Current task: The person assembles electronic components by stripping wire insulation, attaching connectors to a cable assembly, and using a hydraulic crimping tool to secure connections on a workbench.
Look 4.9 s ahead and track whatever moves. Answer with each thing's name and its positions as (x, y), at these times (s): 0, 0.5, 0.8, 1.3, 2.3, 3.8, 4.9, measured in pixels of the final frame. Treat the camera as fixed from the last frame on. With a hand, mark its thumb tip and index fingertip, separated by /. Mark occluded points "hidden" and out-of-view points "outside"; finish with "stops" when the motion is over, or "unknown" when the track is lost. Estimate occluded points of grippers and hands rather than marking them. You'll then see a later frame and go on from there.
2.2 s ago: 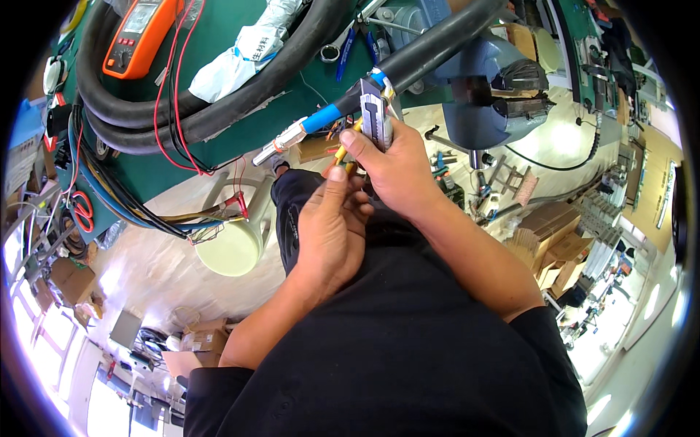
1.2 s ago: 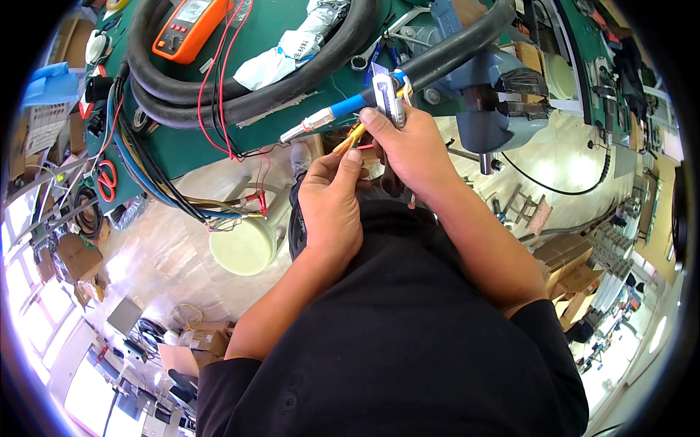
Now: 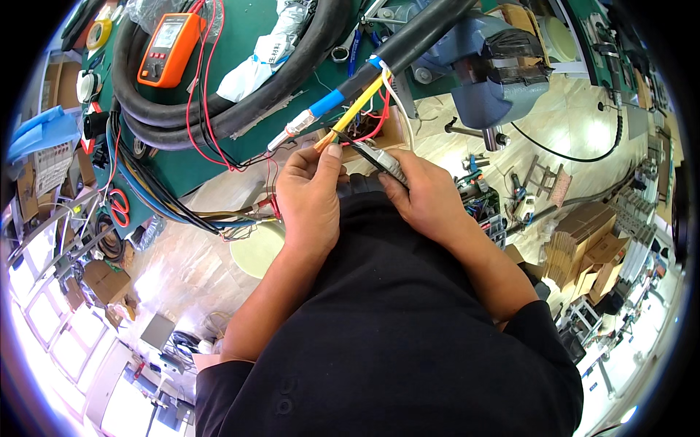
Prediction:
silver utility knife: (381, 162) (382, 161) (382, 161) (374, 157) (355, 144) (356, 141) (360, 151)
small piece of yellow wire insulation: hidden hidden hidden hidden (320, 132) (317, 159) hidden
left hand: (331, 145)/(331, 147) (332, 144)/(330, 147) (330, 143)/(329, 145) (328, 137)/(330, 143) (316, 132)/(324, 142) (307, 158)/(315, 171) (240, 191)/(239, 189)
right hand: (381, 182)/(387, 154) (384, 181)/(389, 152) (384, 182)/(389, 153) (378, 177)/(383, 153) (360, 162)/(366, 140) (350, 152)/(360, 136) (376, 177)/(373, 137)

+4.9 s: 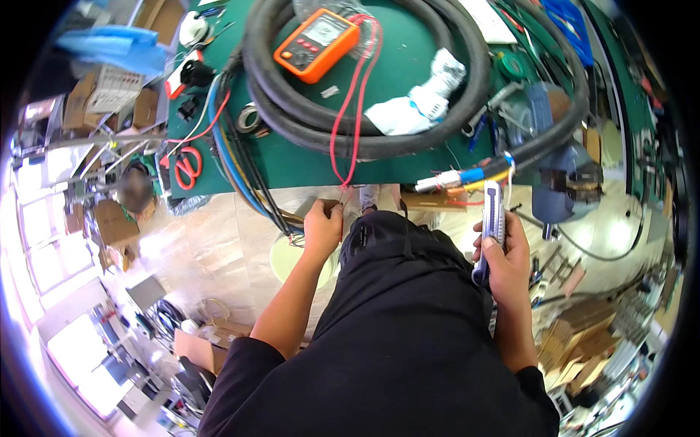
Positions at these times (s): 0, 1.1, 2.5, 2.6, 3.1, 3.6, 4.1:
silver utility knife: (492, 222) (403, 61) (380, 65) stops
silver pin connector: hidden hidden (178, 60) (186, 67) (296, 114) (374, 174) (427, 208)
left hand: (337, 205)/(333, 202) (196, 108)/(189, 108) (161, 64)/(168, 59) (170, 62)/(180, 55) (283, 110)/(307, 105) (364, 176)/(380, 169) (421, 211)/(424, 205)
right hand: (486, 240)/(489, 211) (417, 83)/(421, 65) (400, 78)/(407, 64) (403, 87)/(407, 72) (492, 166)/(492, 150) (504, 210)/(497, 205) (475, 190)/(464, 189)

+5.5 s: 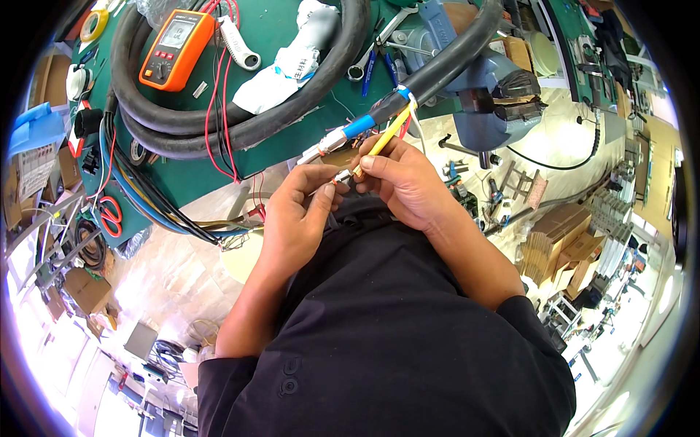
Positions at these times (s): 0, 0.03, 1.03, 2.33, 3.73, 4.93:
silver pin connector: (340, 177) (340, 177) (335, 161) (365, 192) (410, 230) (371, 202)
left hand: (330, 188)/(334, 174) (330, 188)/(335, 174) (335, 163)/(328, 156) (352, 204)/(344, 194) (380, 151)/(377, 169) (385, 160)/(379, 178)
right hand: (366, 157)/(361, 148) (366, 157)/(361, 148) (366, 159)/(361, 150) (380, 200)/(365, 189) (410, 233)/(396, 230) (368, 211)/(370, 204)

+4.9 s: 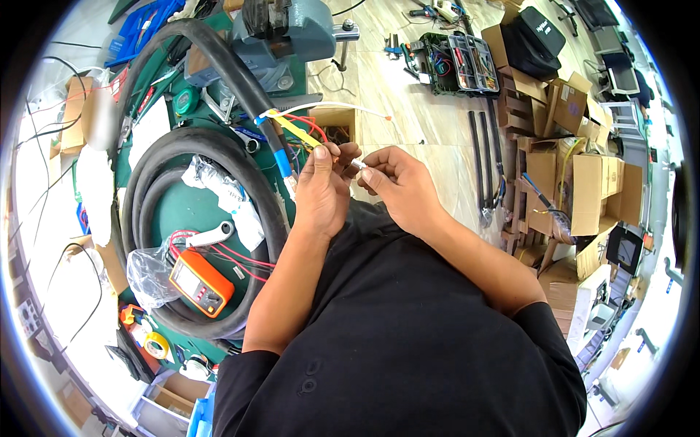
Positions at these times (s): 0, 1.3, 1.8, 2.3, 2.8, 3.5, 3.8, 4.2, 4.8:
left hand: (318, 148)/(336, 154) (323, 146)/(343, 149) (324, 146)/(344, 149) (325, 145)/(344, 151) (325, 145)/(344, 151) (325, 144)/(346, 150) (326, 144)/(349, 145) (324, 144)/(345, 153) (325, 143)/(347, 151)

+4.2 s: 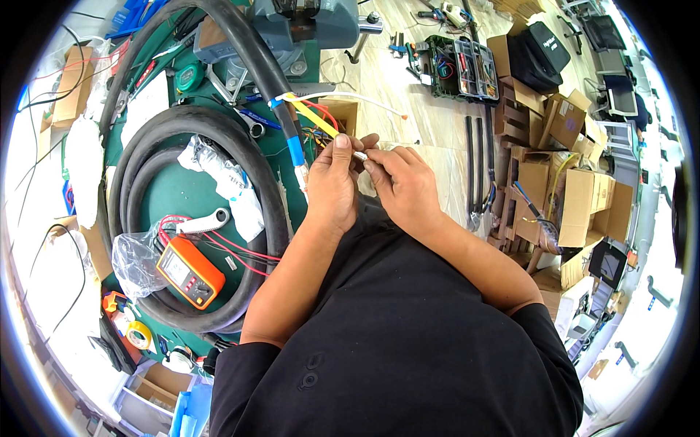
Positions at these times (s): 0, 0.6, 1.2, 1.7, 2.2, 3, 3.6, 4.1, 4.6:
silver pin connector: (362, 156) (363, 156) (363, 155) (361, 154) (361, 157) (357, 154) (353, 158) (354, 174) (349, 174)
left hand: (339, 135)/(360, 146) (341, 134)/(361, 144) (340, 133)/(362, 145) (341, 134)/(362, 142) (330, 135)/(356, 129) (329, 131)/(353, 133) (316, 141)/(352, 128) (308, 188)/(319, 176) (304, 138)/(320, 120)
right hand: (370, 167)/(371, 156) (369, 167)/(370, 158) (370, 162)/(372, 161) (366, 163)/(369, 163) (367, 161)/(368, 163) (359, 166)/(362, 160) (363, 161)/(361, 169) (384, 167)/(376, 169) (357, 184)/(348, 146)

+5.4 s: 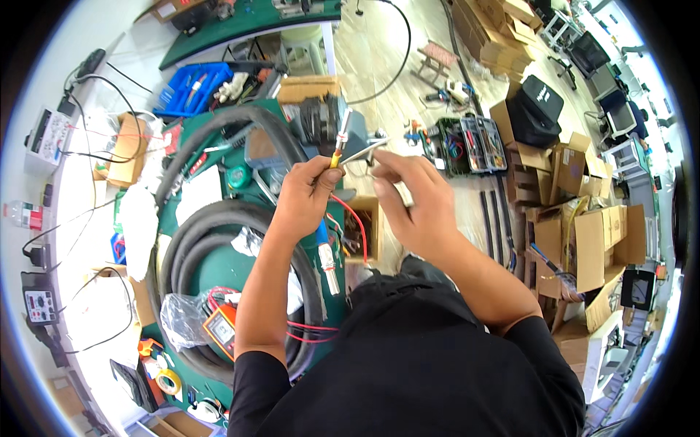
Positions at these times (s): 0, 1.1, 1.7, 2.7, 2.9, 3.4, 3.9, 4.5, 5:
thick black cable with colored wire ends: (310, 180) (237, 24) (258, 20) outside outside outside outside stops
silver pin connector: (343, 129) outside outside outside outside outside outside stops
left hand: (341, 171)/(339, 172) outside outside outside outside outside outside stops
right hand: (382, 184)/(382, 155) (482, 148)/(477, 145) (490, 93)/(485, 93) outside outside (300, 16)/(299, 21) (313, 9)/(311, 9) (286, 10)/(290, 5) (284, 10)/(288, 5)

